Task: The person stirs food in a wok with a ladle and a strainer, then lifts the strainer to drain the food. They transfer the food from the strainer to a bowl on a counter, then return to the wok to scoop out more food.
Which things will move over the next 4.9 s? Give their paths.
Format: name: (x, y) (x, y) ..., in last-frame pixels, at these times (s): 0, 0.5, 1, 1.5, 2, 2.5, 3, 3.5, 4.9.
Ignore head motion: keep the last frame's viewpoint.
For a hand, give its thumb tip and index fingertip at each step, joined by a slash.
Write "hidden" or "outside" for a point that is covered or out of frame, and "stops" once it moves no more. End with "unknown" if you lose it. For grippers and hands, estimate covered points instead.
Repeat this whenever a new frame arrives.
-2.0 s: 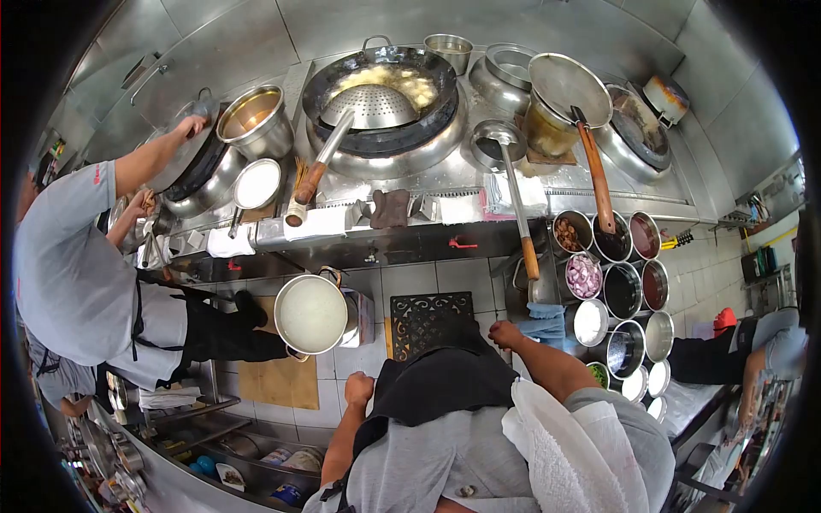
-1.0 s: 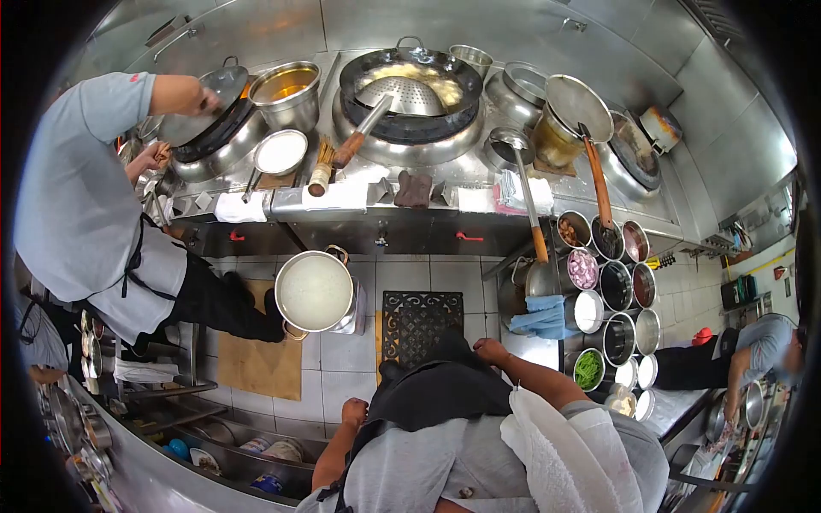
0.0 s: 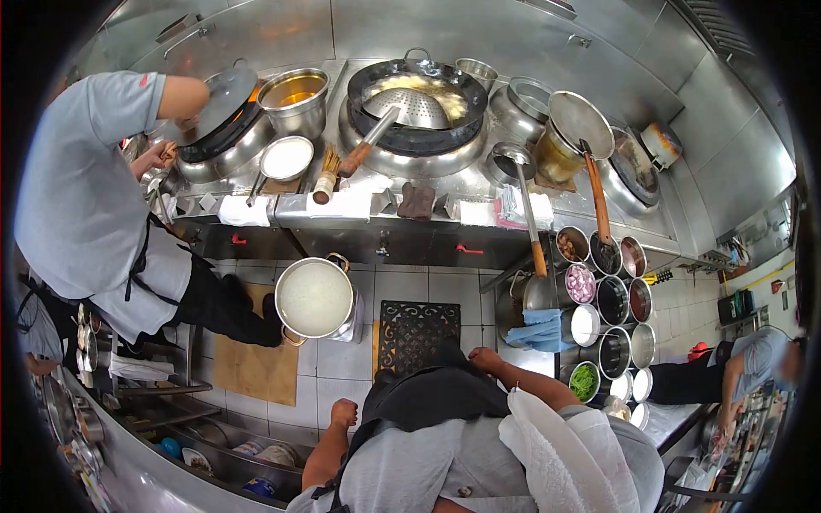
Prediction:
long steel ladle with wooden handle: (526, 196) (526, 196) (526, 196) (526, 196) (526, 196) (526, 196) (526, 196) (526, 196) (538, 167)
left hand: (357, 405)/(357, 406) (362, 405)/(363, 410) (361, 402)/(361, 408) (362, 412)/(363, 412) (360, 409)/(361, 413) (357, 405)/(359, 409) (357, 409)/(358, 411) (357, 408)/(359, 413) (386, 173)/(379, 169)
right hand: (465, 362)/(467, 359) (469, 362)/(468, 360) (471, 363)/(470, 360) (467, 364)/(469, 360) (468, 363)/(467, 361) (468, 362)/(467, 360) (469, 364)/(468, 362) (468, 364)/(468, 361) (556, 212)/(550, 200)

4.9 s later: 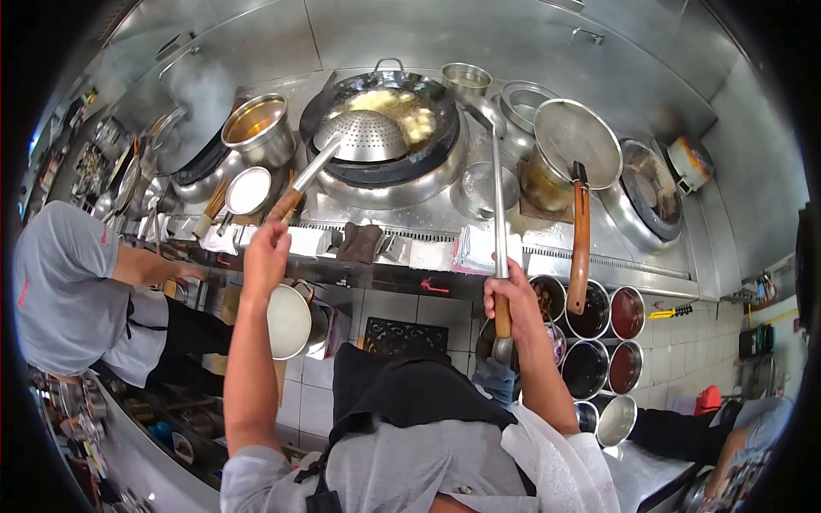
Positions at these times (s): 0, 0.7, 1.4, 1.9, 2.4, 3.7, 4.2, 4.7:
perforated metal strainer with wooden handle: (359, 137) (360, 139) (348, 111) (356, 110) (360, 111) (354, 77) (344, 129) (344, 129)
long steel ladle with wooden handle: (499, 205) (440, 158) (420, 154) (421, 162) (426, 159) (488, 89) (440, 179) (441, 183)
batch of golden-brown fried pieces: hidden hidden (357, 137) (357, 137) (376, 138) (346, 72) (337, 131) (338, 126)
left hand: (288, 235)/(284, 229) (289, 201)/(289, 178) (270, 113)/(269, 112) (269, 122)/(265, 116) (286, 168)/(283, 163) (323, 162)/(326, 158) (305, 207)/(312, 201) (310, 216)/(314, 209)
right hand: (492, 278)/(494, 257) (420, 210)/(431, 194) (409, 193)/(414, 194) (415, 212)/(424, 200) (414, 197)/(422, 195) (436, 186)/(453, 154) (430, 261)/(444, 232) (427, 272)/(443, 243)

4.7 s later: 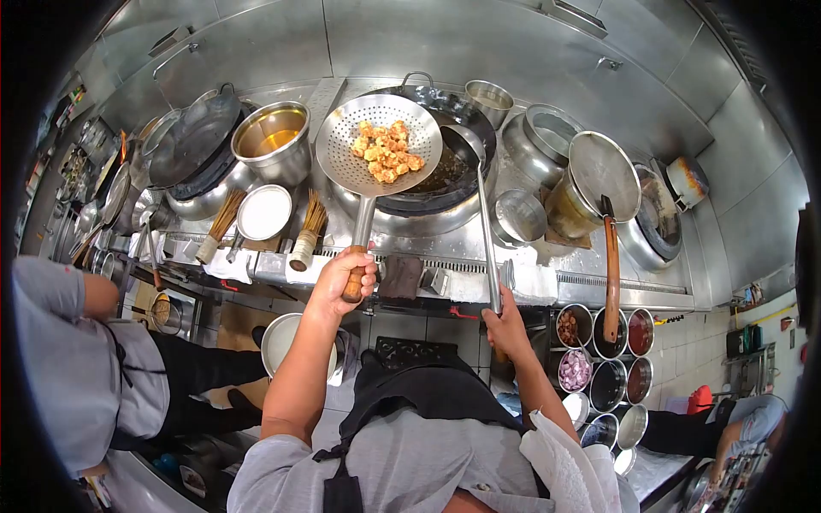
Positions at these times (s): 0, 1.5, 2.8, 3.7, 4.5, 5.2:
perforated metal strainer with wooden handle: (377, 149) (424, 80) outside hidden outside (217, 279)
long steel ladle with wooden handle: (485, 215) (549, 133) (291, 509) outside outside (361, 268)
batch of golden-brown fried pieces: (386, 150) (426, 88) outside hidden hidden hidden
left hand: (369, 258)/(370, 249) (403, 166)/(406, 162) outside outside outside (273, 436)/(261, 399)
right hand: (485, 312)/(497, 282) (546, 225)/(551, 195) outside outside outside (437, 410)/(397, 366)

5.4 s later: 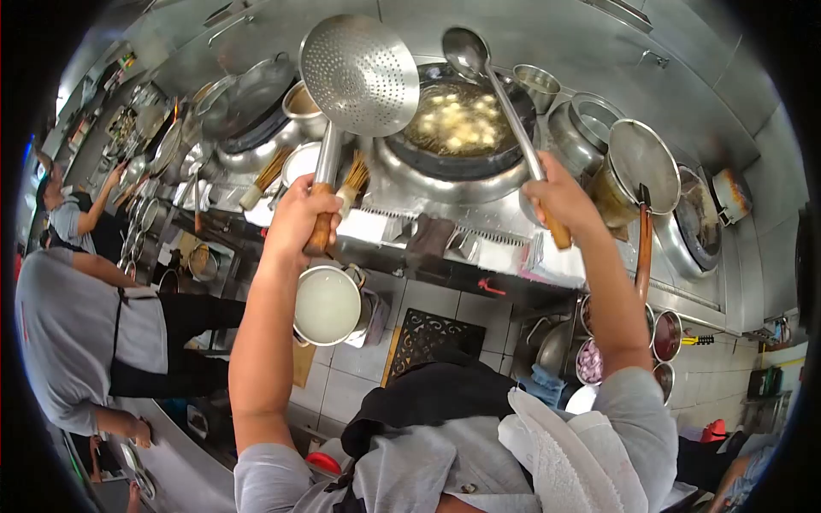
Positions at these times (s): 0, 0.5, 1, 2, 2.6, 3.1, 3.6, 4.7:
perforated metal strainer with wooden handle: (357, 80) (404, 70) (407, 87) (468, 63) (475, 97) (487, 102) (495, 106) (450, 70)
long steel ladle with wooden handle: (509, 115) (515, 103) (514, 120) (602, 143) (562, 228) (562, 228) (562, 228) (569, 120)
batch of pale yellow food cubes: (458, 122) (458, 122) (454, 117) (473, 67) (462, 108) (470, 112) (478, 117) (459, 85)
left hand: (337, 202)/(327, 184) (375, 136)/(368, 125) (368, 144)/(368, 137) (432, 152)/(441, 146) (443, 170)/(440, 169) (451, 181)/(454, 174) (456, 185)/(455, 182) (437, 162)/(429, 151)
right hand: (525, 191)/(522, 161) (552, 145)/(543, 122) (552, 170)/(551, 139) (587, 236)/(608, 204) (543, 297)/(550, 286) (503, 312)/(508, 289) (500, 303)/(506, 298) (575, 209)/(590, 177)

